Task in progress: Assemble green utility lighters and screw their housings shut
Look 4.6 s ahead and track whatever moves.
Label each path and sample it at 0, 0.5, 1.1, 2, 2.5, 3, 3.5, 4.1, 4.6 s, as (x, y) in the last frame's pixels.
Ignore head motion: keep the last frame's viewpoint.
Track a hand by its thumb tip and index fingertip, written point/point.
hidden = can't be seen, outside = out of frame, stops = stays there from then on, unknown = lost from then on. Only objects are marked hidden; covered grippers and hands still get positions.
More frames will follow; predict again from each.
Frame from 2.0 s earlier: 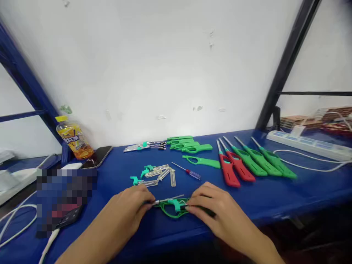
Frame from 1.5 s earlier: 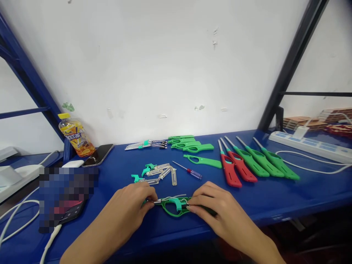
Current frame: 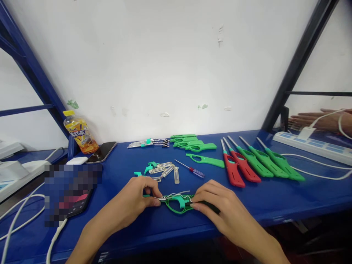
left hand: (159, 201)/(159, 202) (157, 198)/(158, 200) (171, 196)/(180, 200) (171, 197)/(177, 202) (171, 198)/(176, 201) (169, 195)/(176, 199) (167, 196)/(180, 197) stops

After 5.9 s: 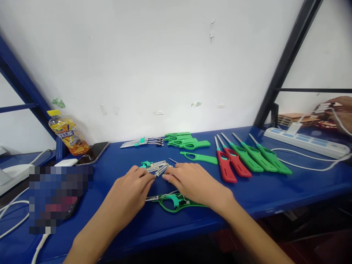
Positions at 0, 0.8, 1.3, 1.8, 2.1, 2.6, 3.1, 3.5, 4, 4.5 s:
clear plastic gas tank: hidden hidden hidden hidden hidden (171, 166) (167, 166) (166, 170) (166, 171) (161, 171)
left hand: (150, 179)/(155, 181) (154, 178)/(158, 178) (152, 178)/(157, 176) (157, 179)/(158, 179) (154, 181)/(158, 184) (154, 178)/(157, 182) (147, 169)/(153, 167) (153, 170)/(154, 166) (157, 170)/(160, 167) (159, 170)/(159, 168)
right hand: (166, 173)/(169, 178) (170, 185)/(171, 176) unknown

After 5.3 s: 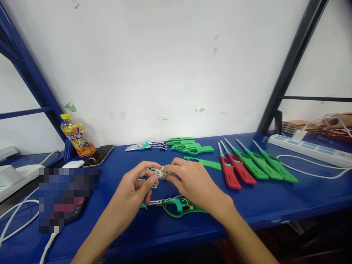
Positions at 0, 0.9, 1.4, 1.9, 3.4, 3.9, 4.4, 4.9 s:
clear plastic gas tank: (164, 175) (161, 177) (159, 178) (183, 167) (192, 186) stops
left hand: (161, 172)/(161, 169) (160, 176)/(146, 182) (159, 177)/(144, 183) (177, 187)/(181, 188) (177, 188)/(184, 192) (179, 188)/(185, 192) (177, 187)/(184, 192) (177, 187)/(181, 192)
right hand: (167, 175)/(162, 176) (169, 178)/(164, 179) (172, 179)/(161, 179) (181, 173)/(183, 175) (192, 183)/(191, 189) (192, 183)/(191, 189) (190, 187)/(194, 195) (195, 189)/(195, 191)

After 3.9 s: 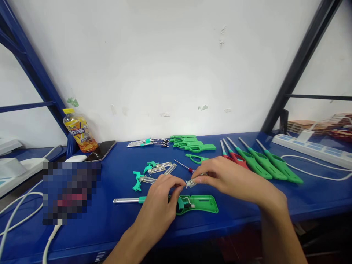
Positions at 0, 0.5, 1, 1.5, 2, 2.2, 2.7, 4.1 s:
clear plastic gas tank: (193, 183) (192, 185) (193, 183) (194, 183) (194, 185) (193, 185) (198, 192) (201, 195)
left hand: (181, 185)/(187, 189) (179, 184)/(186, 189) (178, 184)/(183, 189) (179, 185)/(183, 191) (178, 185)/(184, 193) (180, 185)/(184, 192) (162, 191)/(171, 190) (169, 203)/(180, 202)
right hand: (194, 180)/(193, 186) (192, 184)/(196, 192) (197, 186)/(197, 188) (196, 186)/(196, 189) (196, 187)/(194, 191) (195, 188)/(194, 191) (198, 193)/(200, 196) (204, 199)/(202, 198)

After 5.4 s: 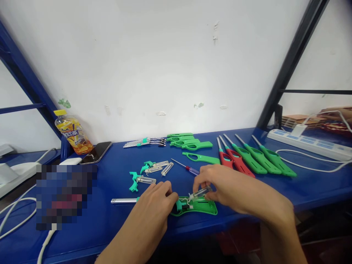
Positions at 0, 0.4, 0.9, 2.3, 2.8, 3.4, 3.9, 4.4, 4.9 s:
clear plastic gas tank: (200, 193) (199, 198) (197, 200) (203, 197) (198, 201) (199, 200) stops
left hand: (162, 197)/(174, 203) (162, 200)/(176, 203) (178, 207)/(180, 212) (181, 213)/(181, 213) (182, 213)/(181, 211) (181, 212)/(182, 210) (182, 214)/(182, 211) (182, 211)/(184, 208) (182, 210)/(184, 208)
right hand: (209, 194)/(195, 193) (208, 198)/(196, 198) (212, 200)/(192, 204) (209, 200)/(198, 199) (218, 202)/(193, 205) (210, 202)/(194, 199) (218, 198)/(193, 196) stops

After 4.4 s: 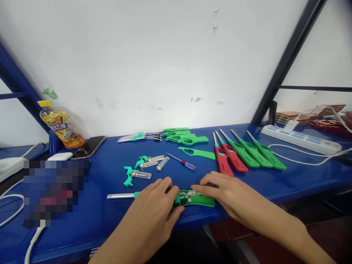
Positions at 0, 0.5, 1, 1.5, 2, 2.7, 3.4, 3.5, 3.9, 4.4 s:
right hand: (213, 190)/(189, 190) (214, 192)/(188, 189) (212, 191)/(187, 190) (217, 196)/(188, 191) (220, 199)/(187, 192) (209, 194)/(198, 196) (206, 194)/(201, 198) (206, 194)/(201, 198) (209, 175)/(204, 177) (201, 162)/(198, 153)

